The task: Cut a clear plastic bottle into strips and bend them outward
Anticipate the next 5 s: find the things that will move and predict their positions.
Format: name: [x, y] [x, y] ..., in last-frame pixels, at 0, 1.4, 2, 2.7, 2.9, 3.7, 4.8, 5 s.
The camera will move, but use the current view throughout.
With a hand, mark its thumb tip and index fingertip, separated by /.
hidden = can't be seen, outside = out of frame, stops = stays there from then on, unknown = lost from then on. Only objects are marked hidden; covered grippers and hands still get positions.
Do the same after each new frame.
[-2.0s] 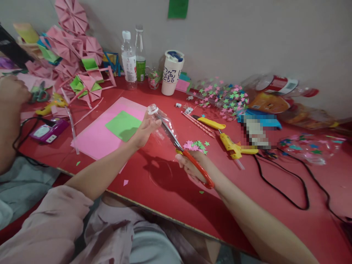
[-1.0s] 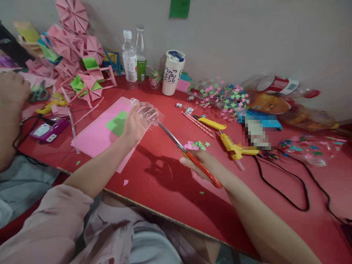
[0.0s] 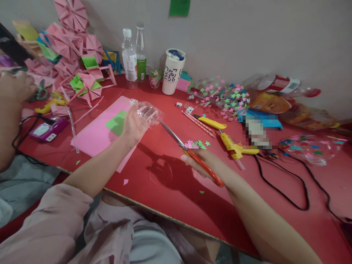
clear plastic bottle top: [147, 113] [150, 114] [151, 114] [149, 112] [150, 113] [154, 115] [156, 117] [159, 121]
left hand: [137, 98]/[146, 105] [143, 101]/[151, 106] stops
right hand: [176, 157]/[195, 164] [176, 156]/[186, 166] [176, 157]/[185, 166] [172, 156]/[183, 163] stops

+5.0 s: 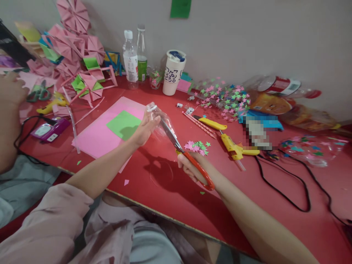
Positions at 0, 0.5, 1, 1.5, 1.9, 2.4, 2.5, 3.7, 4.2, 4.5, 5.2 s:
clear plastic bottle top: [160, 122] [160, 121] [160, 122] [160, 122] [162, 124] [163, 124] [159, 121] [151, 115] stops
left hand: [161, 114]/[158, 110] [154, 108]/[158, 111] [157, 112]/[160, 110] [156, 113]/[160, 111] [159, 115]/[164, 114] [164, 119]/[164, 111] [159, 112]/[158, 108] [145, 103]/[152, 107] [145, 104]/[151, 108] stops

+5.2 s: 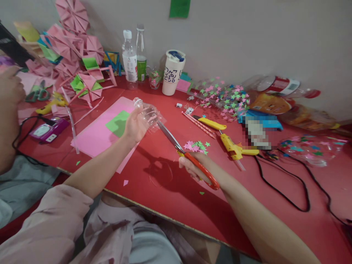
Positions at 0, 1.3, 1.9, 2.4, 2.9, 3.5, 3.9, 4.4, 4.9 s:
clear plastic bottle top: [149, 114] [149, 113] [151, 114] [154, 117] [156, 119] [157, 119] [159, 121] stops
left hand: [144, 104]/[148, 108] [143, 102]/[150, 106] [146, 105]/[151, 106] [152, 107]/[153, 107] [156, 110]/[156, 109] [157, 114]/[158, 111] [159, 117]/[161, 113] [163, 124]/[164, 113] [163, 124]/[163, 113]

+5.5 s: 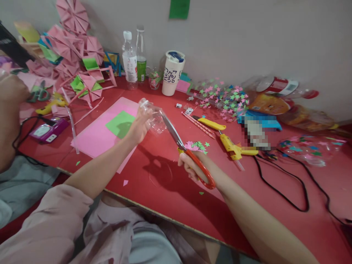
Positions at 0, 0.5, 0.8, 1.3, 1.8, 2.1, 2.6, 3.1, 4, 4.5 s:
left hand: [153, 109]/[155, 107] [137, 99]/[146, 106] [144, 104]/[151, 109] [146, 104]/[153, 108] [146, 104]/[152, 108] [145, 103]/[151, 109] [145, 104]/[151, 108] [146, 102]/[152, 107] [140, 99]/[150, 106] [146, 103]/[153, 109]
right hand: [173, 152]/[181, 164] [172, 161]/[190, 166] [174, 158]/[185, 167] [178, 153]/[183, 165] [176, 156]/[184, 165] [174, 158]/[184, 166] [174, 158]/[185, 166] [174, 154]/[186, 164] stops

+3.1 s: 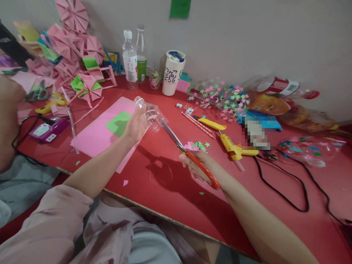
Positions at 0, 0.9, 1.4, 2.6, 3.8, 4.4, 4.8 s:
clear plastic bottle top: [150, 114] [150, 114] [154, 117] [157, 121] stops
left hand: [146, 102]/[152, 107] [141, 99]/[150, 106] [146, 102]/[154, 108] [153, 105]/[157, 111] [156, 111]/[163, 114] [158, 116]/[162, 113] [160, 123]/[161, 113]

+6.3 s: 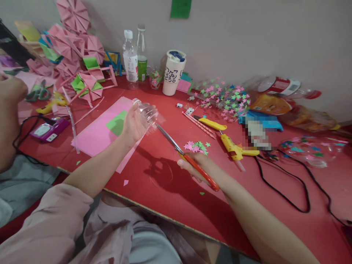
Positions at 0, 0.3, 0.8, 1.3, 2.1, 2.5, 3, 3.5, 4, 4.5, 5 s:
clear plastic bottle top: [147, 114] [151, 116] [151, 116] [152, 115] [152, 115] [155, 117] [154, 117] [156, 119] [157, 121] stops
left hand: [137, 100]/[147, 105] [140, 102]/[150, 106] [140, 103]/[150, 106] [140, 100]/[151, 104] [141, 98]/[151, 105] [144, 100]/[153, 106] [144, 101]/[152, 106] [145, 102]/[154, 105] [149, 105]/[156, 109] [154, 108]/[160, 112] [154, 107]/[160, 112]
right hand: [171, 163]/[189, 168] [173, 160]/[185, 169] [172, 160]/[184, 170] [173, 156]/[186, 167] [171, 158]/[186, 168] [172, 158]/[183, 169] [170, 158]/[185, 167] stops

